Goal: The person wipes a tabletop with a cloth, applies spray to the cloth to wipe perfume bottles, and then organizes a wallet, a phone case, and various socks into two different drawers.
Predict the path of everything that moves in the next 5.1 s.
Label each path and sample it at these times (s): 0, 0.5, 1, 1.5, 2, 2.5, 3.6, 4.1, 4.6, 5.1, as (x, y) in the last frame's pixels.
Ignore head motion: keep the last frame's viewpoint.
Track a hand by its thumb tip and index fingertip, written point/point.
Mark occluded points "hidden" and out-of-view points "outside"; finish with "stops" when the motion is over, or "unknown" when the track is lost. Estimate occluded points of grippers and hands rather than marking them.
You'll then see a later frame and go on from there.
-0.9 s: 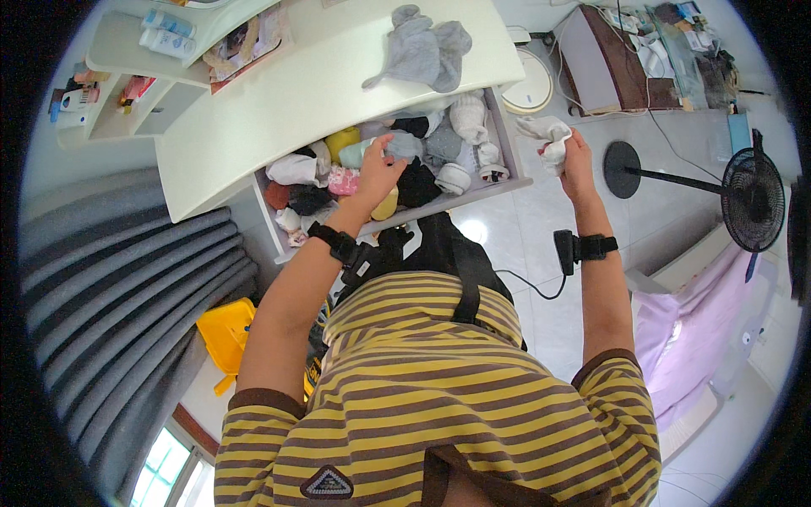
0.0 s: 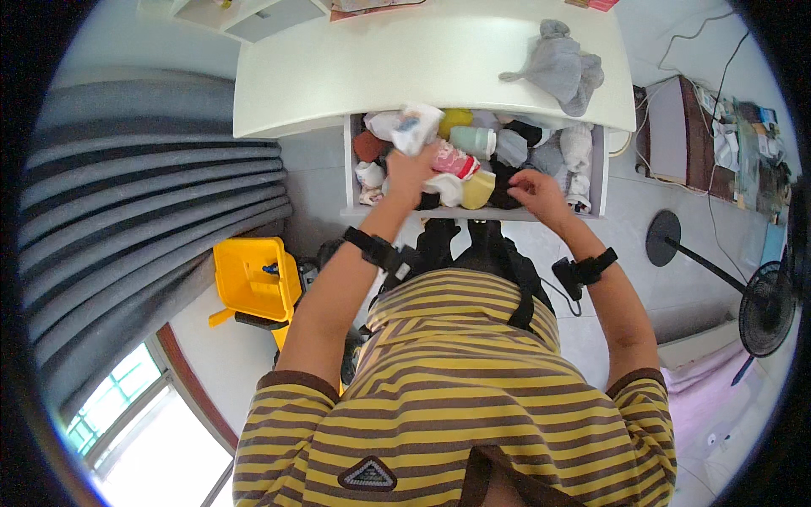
bunch of white socks with cartoon print: (417, 131) (367, 148) (388, 160) (374, 158) (398, 154) (409, 157) (418, 171) (317, 209) (333, 194) (359, 152)
white ribbed sock roll: (577, 147) (577, 147) (573, 145) (571, 166) (578, 162) stops
translucent plastic bag: hidden hidden hidden (509, 120) (510, 123) (506, 136) (516, 132) stops
mint green sock roll: (473, 142) (473, 142) (473, 142) (473, 142) (473, 142) (473, 142) (473, 142) (473, 142) (473, 142) (496, 146)
pale yellow sock roll: (478, 190) (478, 190) (478, 190) (478, 190) (478, 190) (478, 190) (478, 190) (478, 190) (502, 198) (508, 188)
left hand: (433, 141)/(429, 147) (373, 162)/(372, 168) (395, 194)/(379, 180) (386, 178)/(375, 177) (417, 172)/(410, 174) (427, 176)/(421, 177) (440, 192)/(435, 190) (343, 213)/(342, 206) (352, 205)/(352, 200) (373, 169)/(372, 172)
right hand: (512, 196)/(515, 184) (569, 196)/(574, 178) (568, 161)/(589, 139) (577, 188)/(581, 158) (529, 125)/(533, 132) (512, 149)/(518, 158) (576, 147)/(568, 139) (474, 194)/(463, 190) (499, 179)/(485, 169) (528, 151)/(511, 127)

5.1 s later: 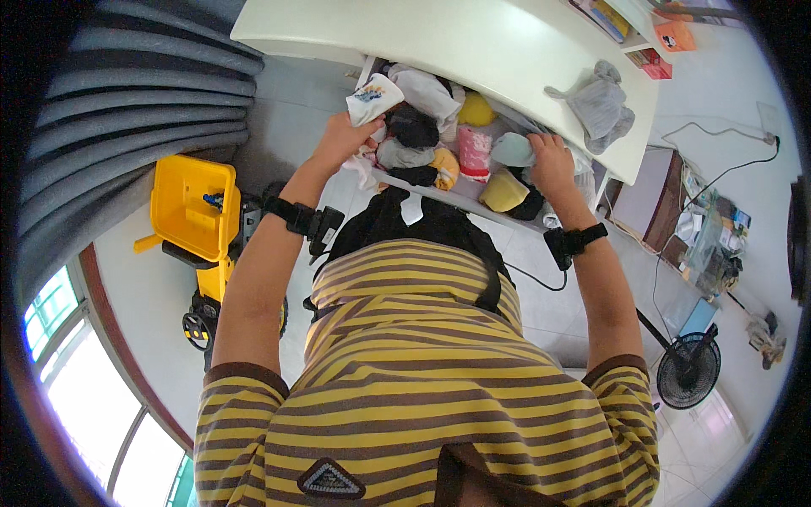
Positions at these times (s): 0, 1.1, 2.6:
bunch of white socks with cartoon print: (373, 100) (357, 119) (351, 116)
loose white sock: (426, 94) (381, 103) (380, 95)
black sock with white trim: hidden (425, 94) (444, 105)
left hand: (382, 123)/(376, 126) (357, 124)/(358, 113) (359, 116)/(362, 111)
right hand: (535, 165)/(529, 137) (446, 132)/(452, 114) (448, 119)/(447, 116)

